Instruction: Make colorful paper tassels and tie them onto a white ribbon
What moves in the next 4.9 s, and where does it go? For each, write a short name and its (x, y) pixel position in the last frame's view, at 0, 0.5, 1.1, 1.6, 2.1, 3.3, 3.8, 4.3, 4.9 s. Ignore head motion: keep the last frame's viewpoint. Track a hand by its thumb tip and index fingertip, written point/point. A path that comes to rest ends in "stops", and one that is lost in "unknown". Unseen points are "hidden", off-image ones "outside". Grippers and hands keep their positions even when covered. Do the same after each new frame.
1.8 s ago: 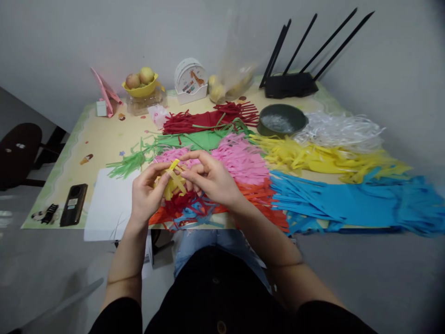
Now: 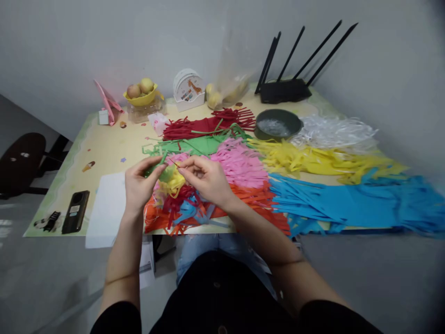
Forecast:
yellow paper tassel: (173, 183) (173, 183) (184, 187) (150, 163) (173, 162) (154, 156) (150, 154) (164, 160) (151, 149)
green paper tassel: (157, 165) (161, 170) (185, 171) (152, 156) (175, 168) (167, 183) (162, 181) (171, 177) (162, 160)
multicolored tassel garland: (182, 206) (182, 206) (191, 206) (168, 184) (172, 185) (176, 198) (174, 201) (172, 195) (164, 172)
needle with white ribbon: (175, 164) (177, 165) (188, 154) (276, 109) (338, 77) hidden (174, 111) (255, 105) (182, 118)
left hand: (165, 167)/(161, 159) (172, 170)/(167, 163) (180, 174)/(184, 171) (146, 154)/(149, 154) (162, 156)/(164, 155) (162, 170)/(166, 170) (161, 169)/(164, 170) (162, 165)/(165, 165) (146, 145)/(147, 144)
right hand: (179, 170)/(180, 171) (181, 173)/(182, 175) (178, 150)/(183, 156) unknown

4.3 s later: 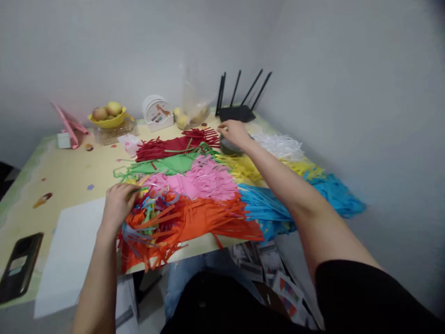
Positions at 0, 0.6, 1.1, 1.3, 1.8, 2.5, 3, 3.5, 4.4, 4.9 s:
yellow paper tassel: (139, 188) (124, 176) hidden hidden hidden hidden hidden hidden hidden hidden
green paper tassel: (147, 206) (137, 186) (146, 153) hidden hidden hidden hidden hidden hidden hidden
multicolored tassel garland: (152, 221) (141, 196) (147, 184) (147, 180) (151, 178) stops
needle with white ribbon: (217, 130) (153, 147) (226, 86) (216, 101) (238, 81) hidden hidden hidden hidden hidden
white paper packaging envelope: (116, 328) (116, 328) (116, 328) (116, 328) (116, 328) (116, 328) (111, 331) outside (208, 280) (208, 284)
left hand: (138, 192)/(141, 191) (117, 174)/(119, 172) (117, 179)/(117, 178) (132, 220)/(129, 216) (127, 213)/(127, 215) outside outside outside (176, 259)/(167, 248) (183, 273)/(165, 295)
right hand: (218, 132)/(216, 132) (152, 142)/(152, 151) (214, 57)/(207, 68) (207, 68)/(203, 76) (236, 57)/(234, 70) (210, 210)/(208, 193) (210, 263)/(205, 252) (206, 286)/(200, 280) (221, 265)/(211, 248) (221, 277)/(207, 261)

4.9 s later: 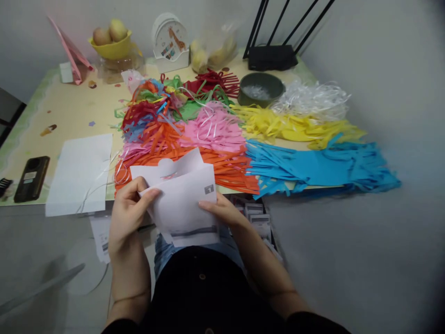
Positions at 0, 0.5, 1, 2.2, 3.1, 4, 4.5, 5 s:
white paper packaging envelope: (181, 199) (182, 184) (179, 186) (179, 151) (176, 186) (182, 192) (182, 192) (182, 197)
left hand: (158, 188)/(139, 203) (159, 185)/(143, 163) (138, 177)/(146, 195) (151, 174)/(157, 182) (150, 179)/(137, 174) (148, 181)/(140, 190) (146, 183)/(142, 186) (148, 185)/(142, 184)
right hand: (198, 205)/(190, 195) (188, 185)/(195, 183) (203, 171)/(203, 184) (205, 168)/(203, 178) (205, 164)/(215, 160) (210, 172)/(215, 164) (209, 175)/(216, 171) (208, 175)/(213, 173)

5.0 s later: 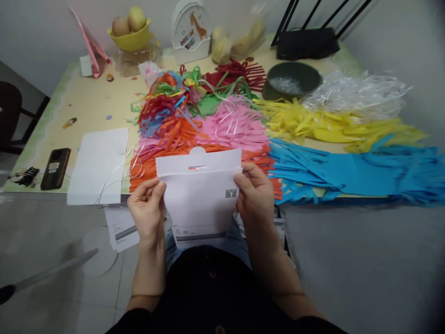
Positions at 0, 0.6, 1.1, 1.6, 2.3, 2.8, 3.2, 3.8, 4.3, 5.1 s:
white paper packaging envelope: (200, 197) (205, 211) (209, 219) (206, 225) (204, 222) (202, 218) (203, 219) (203, 220) (205, 218) (202, 216)
left hand: (165, 183)/(158, 181) (164, 190)/(168, 187) (183, 195)/(187, 182) (191, 200)/(206, 194) (186, 190)/(195, 187) (186, 187)/(198, 184) (190, 188)/(201, 185) unknown
right hand: (230, 176)/(235, 173) (234, 181)/(223, 180) (220, 189)/(210, 191) (217, 193)/(206, 193) (213, 189)/(197, 180) (209, 182)/(199, 176) (202, 185)/(201, 177) (200, 183)/(199, 182) (204, 179)/(204, 181) (258, 209)/(256, 208)

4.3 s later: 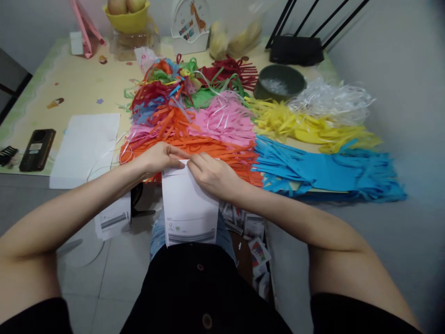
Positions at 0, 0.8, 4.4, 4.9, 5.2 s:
white paper packaging envelope: (191, 203) (188, 200) (171, 194) (171, 199) (177, 201)
left hand: (186, 168)/(191, 160) (181, 167)/(182, 163) unknown
right hand: (193, 166)/(193, 169) (239, 193)/(237, 193) (194, 167)/(182, 156) (193, 169)/(183, 161) (197, 170)/(193, 164)

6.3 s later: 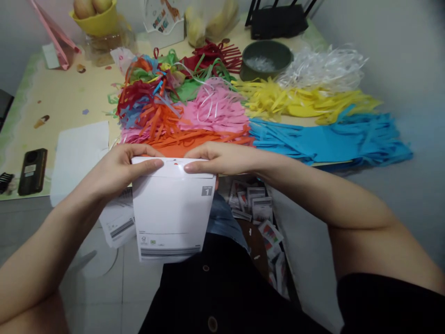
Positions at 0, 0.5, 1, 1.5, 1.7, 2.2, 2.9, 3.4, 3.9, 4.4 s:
white paper packaging envelope: (172, 208) (174, 207) (174, 208) (176, 207) (176, 206) (176, 209) (172, 208) (174, 183) (105, 225) (109, 225)
left hand: (165, 162)/(160, 166) (169, 164)/(163, 167) (167, 166)/(161, 168) (158, 163)/(156, 169) (152, 164)/(149, 170) (163, 166)/(168, 169) (156, 169)/(157, 170) (165, 179)/(168, 173) (102, 228)/(111, 216) (88, 234)/(104, 227)
right hand: (181, 177)/(187, 178) (181, 180)/(190, 175) (174, 179)/(186, 179) (176, 175)/(192, 177) (176, 175)/(191, 178) (178, 178)/(189, 180) (194, 173)/(204, 186) (189, 168)/(186, 176) (107, 206)/(123, 213) (86, 189)/(96, 192)

